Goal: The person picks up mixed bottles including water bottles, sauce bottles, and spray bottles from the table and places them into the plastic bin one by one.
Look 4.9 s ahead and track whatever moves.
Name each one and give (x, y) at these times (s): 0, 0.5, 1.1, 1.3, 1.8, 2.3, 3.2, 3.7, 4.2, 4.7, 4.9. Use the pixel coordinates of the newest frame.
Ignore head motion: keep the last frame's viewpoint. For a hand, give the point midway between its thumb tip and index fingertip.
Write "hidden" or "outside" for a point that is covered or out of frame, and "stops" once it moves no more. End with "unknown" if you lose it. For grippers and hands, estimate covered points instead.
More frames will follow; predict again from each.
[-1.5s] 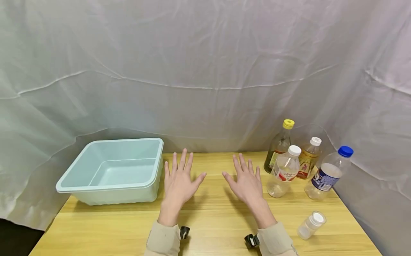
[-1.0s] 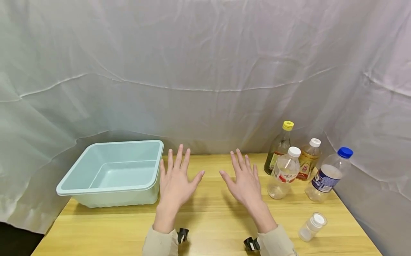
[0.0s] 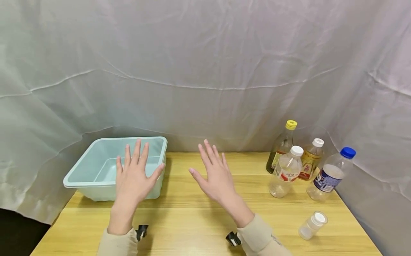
light blue plastic bin: (119, 168) (119, 168) (119, 168) (119, 168) (121, 167) (125, 168) (151, 169) (170, 172) (190, 175) (199, 178) (200, 177)
left hand: (157, 154) (128, 156) (95, 164) (89, 164) (86, 166) (89, 166) (116, 167) (137, 169) (156, 176) (165, 181) (166, 180)
right hand: (196, 156) (173, 158) (153, 167) (149, 169) (149, 168) (154, 168) (180, 171) (202, 175) (226, 180) (242, 183) (242, 183)

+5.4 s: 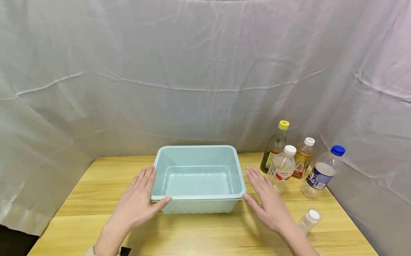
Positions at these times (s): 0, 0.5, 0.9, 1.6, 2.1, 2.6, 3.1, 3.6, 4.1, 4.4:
small clear spray bottle: (310, 221) (310, 221) (310, 221) (310, 221) (306, 223) (304, 221) (298, 210) (288, 194) (275, 179) (265, 166)
right hand: (246, 182) (282, 184) (300, 197) (306, 211) (310, 214) (309, 213) (307, 203) (298, 188) (285, 173) (275, 160)

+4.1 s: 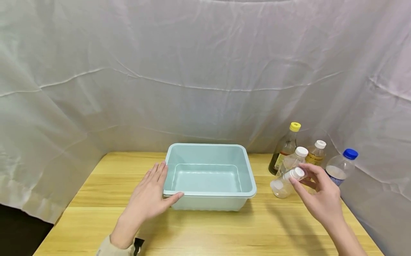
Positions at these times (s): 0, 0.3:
small clear spray bottle: (287, 179) (278, 166)
right hand: (297, 174) (286, 160)

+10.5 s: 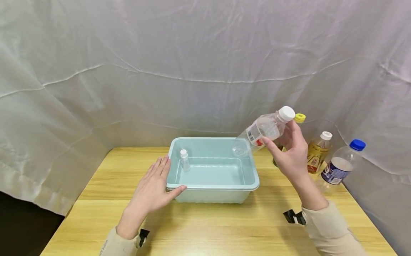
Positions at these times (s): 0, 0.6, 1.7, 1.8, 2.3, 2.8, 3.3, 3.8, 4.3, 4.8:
clear water bottle with white cap and red label: (263, 132) (246, 136) (217, 146) (214, 147) (204, 151) (200, 156) stops
right hand: (273, 128) (253, 132) (222, 141) (219, 142) (207, 146) (202, 149) (201, 147) (203, 144) (207, 141) (220, 135)

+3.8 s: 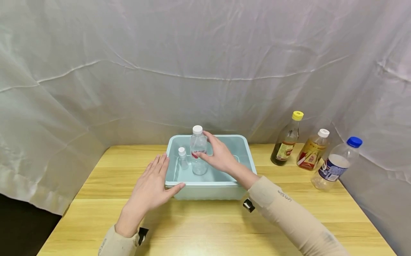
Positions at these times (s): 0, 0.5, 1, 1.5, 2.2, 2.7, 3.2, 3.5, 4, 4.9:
right hand: (201, 142) (206, 139) (219, 133) (245, 129) (283, 134) (296, 137) (293, 133) (292, 132) (292, 132) (292, 139)

